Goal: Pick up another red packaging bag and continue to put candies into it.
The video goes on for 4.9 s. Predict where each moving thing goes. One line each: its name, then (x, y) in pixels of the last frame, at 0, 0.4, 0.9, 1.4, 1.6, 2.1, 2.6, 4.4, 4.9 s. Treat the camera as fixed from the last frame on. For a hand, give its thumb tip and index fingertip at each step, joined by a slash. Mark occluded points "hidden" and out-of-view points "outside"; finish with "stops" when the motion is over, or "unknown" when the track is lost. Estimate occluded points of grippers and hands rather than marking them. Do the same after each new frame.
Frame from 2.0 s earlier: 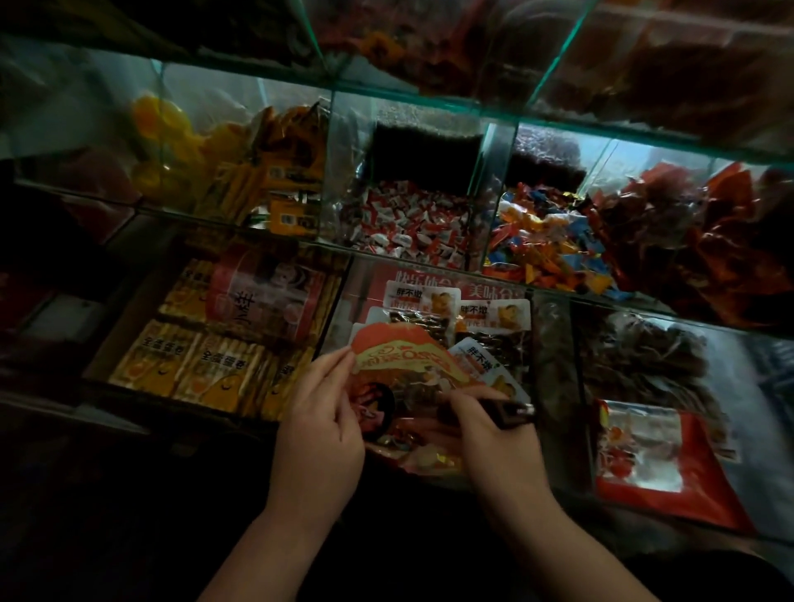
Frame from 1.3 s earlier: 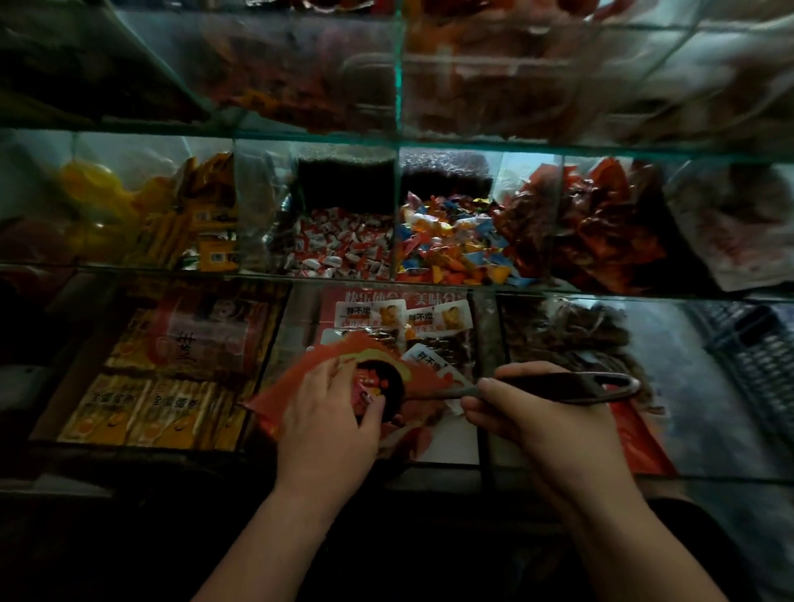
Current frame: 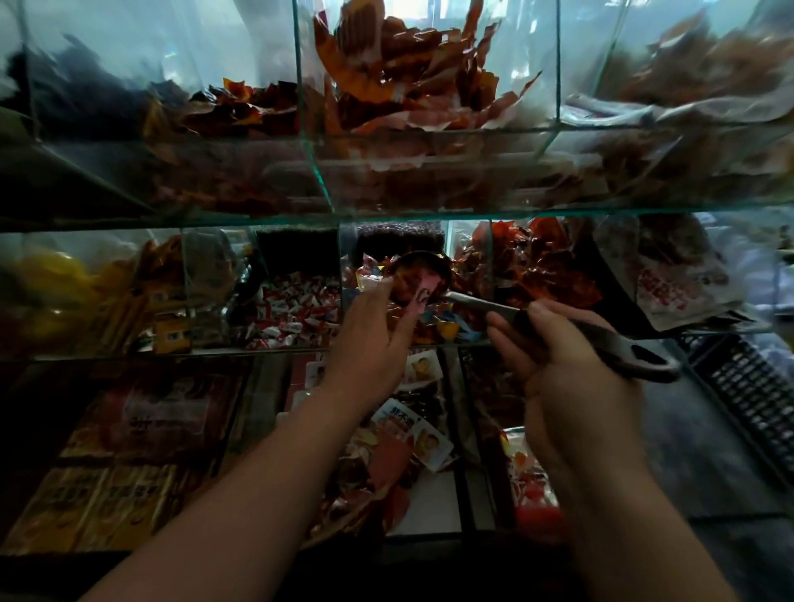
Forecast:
red and clear candy bag: (360, 478) (360, 478) (360, 478) (305, 490) (298, 470) (325, 453) (377, 455) (418, 494) (426, 509)
black ladle: (515, 317) (445, 309) (473, 376) (368, 481) (335, 488) (399, 443) (401, 458) (554, 513) (572, 496)
left hand: (414, 306)/(397, 279) (408, 326)/(384, 289) (389, 344)/(352, 290) (280, 471)/(263, 431) (253, 496)/(266, 477) (263, 443)/(278, 418) (338, 459)/(346, 430) (434, 463)/(424, 440) (408, 470)/(407, 457)
right hand: (532, 308)/(530, 304) (435, 334)/(432, 304) (468, 370)/(465, 370) (355, 491)/(349, 489) (326, 518)/(316, 506) (395, 493)/(378, 469) (389, 445)/(382, 447) (547, 475)/(545, 486) unknown

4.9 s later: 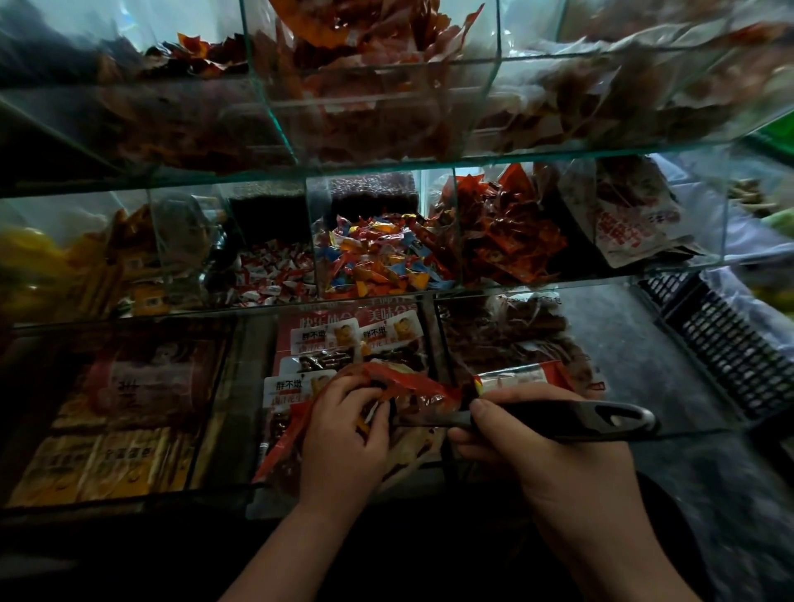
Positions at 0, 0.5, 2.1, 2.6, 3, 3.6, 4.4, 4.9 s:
red and clear candy bag: (391, 422) (401, 420) (359, 452) (349, 440) (362, 417) (346, 414) (336, 391) (354, 392)
black ladle: (512, 390) (524, 355) (456, 423) (395, 443) (395, 427) (379, 422) (453, 407) (457, 403)
left hand: (383, 405)/(382, 394) (377, 343)/(372, 333) (315, 407)/(306, 416) (292, 379)/(298, 394) (307, 385)/(312, 399) (296, 388)/(300, 399) (367, 391)/(350, 359) (364, 373)/(355, 355)

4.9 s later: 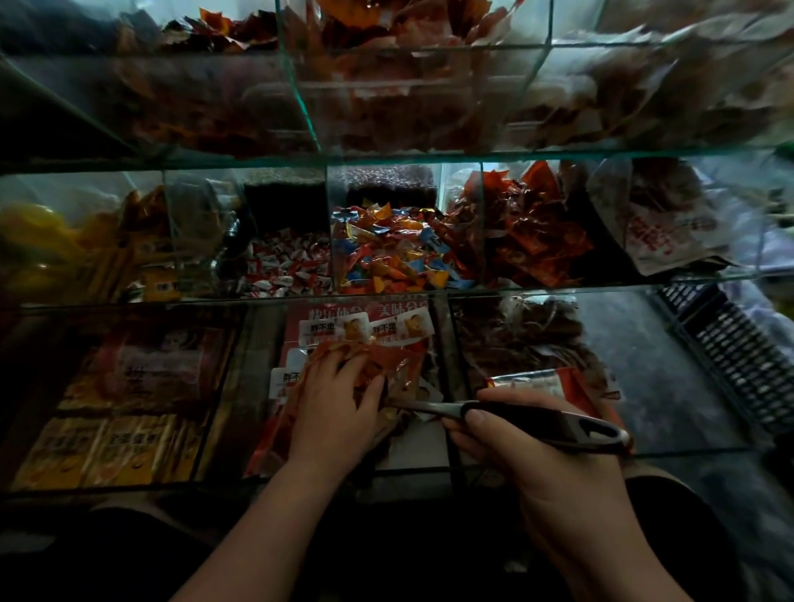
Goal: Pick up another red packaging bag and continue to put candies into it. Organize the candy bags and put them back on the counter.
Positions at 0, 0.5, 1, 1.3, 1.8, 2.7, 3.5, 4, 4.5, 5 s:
red and clear candy bag: (366, 391) (366, 413) (366, 413) (366, 413) (366, 413) (352, 388) (351, 371) (357, 365) (343, 384) (344, 387)
black ladle: (484, 413) (516, 365) (474, 212) (444, 229) (471, 356) (361, 417) (345, 411) (334, 389) (334, 385) (315, 399)
left hand: (378, 372)/(369, 353) (373, 319)/(370, 306) (410, 212)/(401, 184) (393, 244)/(388, 222) (344, 332)/(343, 304) (271, 392)/(279, 403) (262, 373)/(270, 382) (282, 377)/(288, 384) (260, 383)/(264, 401) (256, 382)/(261, 406)
right hand: (460, 418)/(469, 412) (486, 383)/(509, 372) (468, 208)/(473, 196) (441, 263)/(431, 232) (437, 370)/(427, 324) (360, 426)/(333, 405) (349, 433)/(320, 412) (325, 412)/(308, 394) (322, 390)/(313, 385) (314, 403)/(300, 411)

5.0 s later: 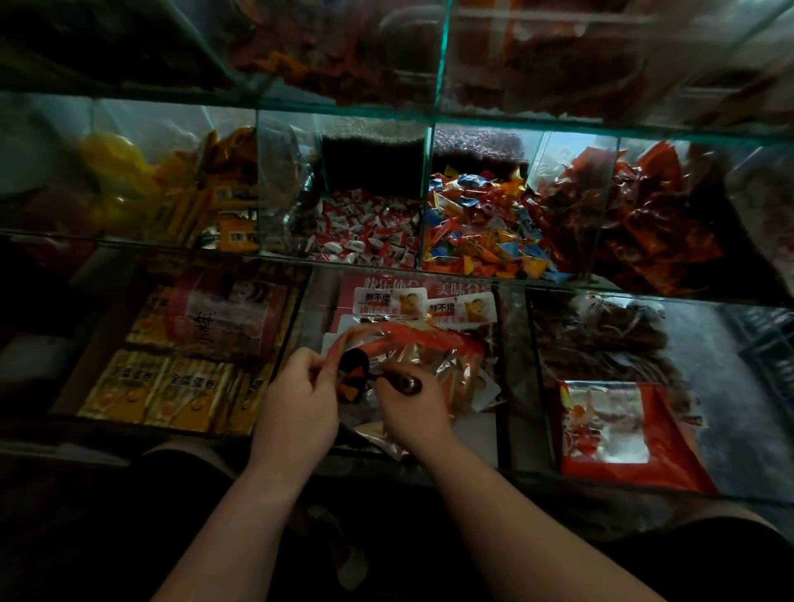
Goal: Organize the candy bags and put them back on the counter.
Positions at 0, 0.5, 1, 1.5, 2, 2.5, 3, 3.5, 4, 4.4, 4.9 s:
red and clear candy bag: (416, 370) (405, 377) (419, 385) (425, 390) stops
black ladle: (385, 377) (426, 394) (514, 419) (584, 461) (676, 461) (698, 280) (567, 200) (639, 263) (606, 232) (581, 312) (372, 231)
scoop of wrapped candies: (352, 382) (346, 393) (389, 395) (437, 396) (474, 374) (542, 197) hidden hidden hidden hidden hidden
left hand: (332, 352)/(335, 378) (330, 345)/(326, 370) (438, 405)/(441, 381) (440, 392)/(433, 367) (468, 356)/(448, 326) (538, 196)/(512, 174) (509, 266)/(486, 222) (482, 265)/(480, 258) (486, 289)/(477, 262) (562, 267)/(583, 294) (403, 232)/(429, 256)
right hand: (382, 381)/(369, 388) (437, 386)/(432, 374) (493, 408)/(494, 402) (575, 454)/(591, 449) (694, 480)/(686, 459) (723, 269)/(721, 270) (544, 236)/(545, 200) (652, 258)/(647, 246) (610, 243)/(611, 232) (653, 347)/(655, 331) (435, 266)/(415, 259)

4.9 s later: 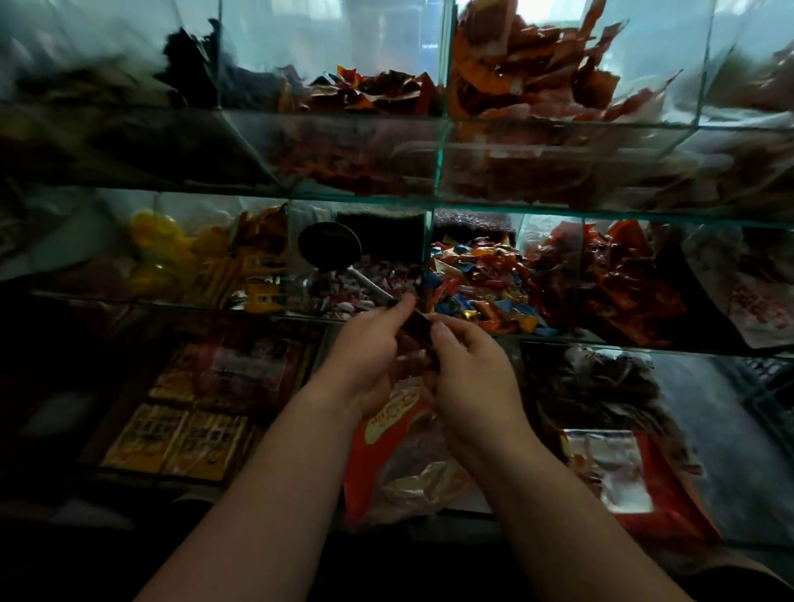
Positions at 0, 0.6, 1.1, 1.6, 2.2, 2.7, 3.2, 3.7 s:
clear plastic lid: (515, 168) (515, 168) (515, 168) (515, 168) (528, 182) (518, 187) (512, 206) (494, 272)
left hand: (409, 296)/(432, 314) (354, 303)/(364, 316) (532, 194)/(535, 167) (557, 170)/(566, 124) (560, 163)/(559, 139) (541, 178)/(548, 156) (511, 163)/(525, 200) (481, 294)/(494, 313)
right hand: (437, 323)/(420, 317) (390, 286)/(397, 271) (619, 180)/(634, 154) (616, 173)/(638, 133) (609, 148)/(639, 122) (568, 165)/(564, 156) (611, 185)/(619, 190) (560, 301)/(547, 335)

